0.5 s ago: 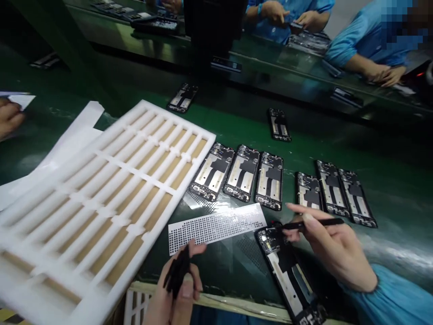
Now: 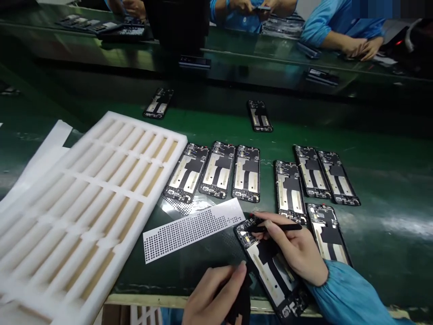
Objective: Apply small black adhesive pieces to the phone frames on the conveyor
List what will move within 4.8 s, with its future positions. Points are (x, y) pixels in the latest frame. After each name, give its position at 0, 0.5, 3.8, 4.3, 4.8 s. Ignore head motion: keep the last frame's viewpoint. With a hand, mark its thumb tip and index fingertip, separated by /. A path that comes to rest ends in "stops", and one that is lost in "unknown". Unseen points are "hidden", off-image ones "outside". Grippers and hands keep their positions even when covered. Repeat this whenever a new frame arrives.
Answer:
black tweezers: (276, 227) (399, 268) hidden hidden hidden
black adhesive film piece: (211, 289) (268, 297) hidden hidden hidden
right hand: (267, 223)/(253, 215) (361, 248)/(334, 223) (346, 141)/(352, 151) unknown

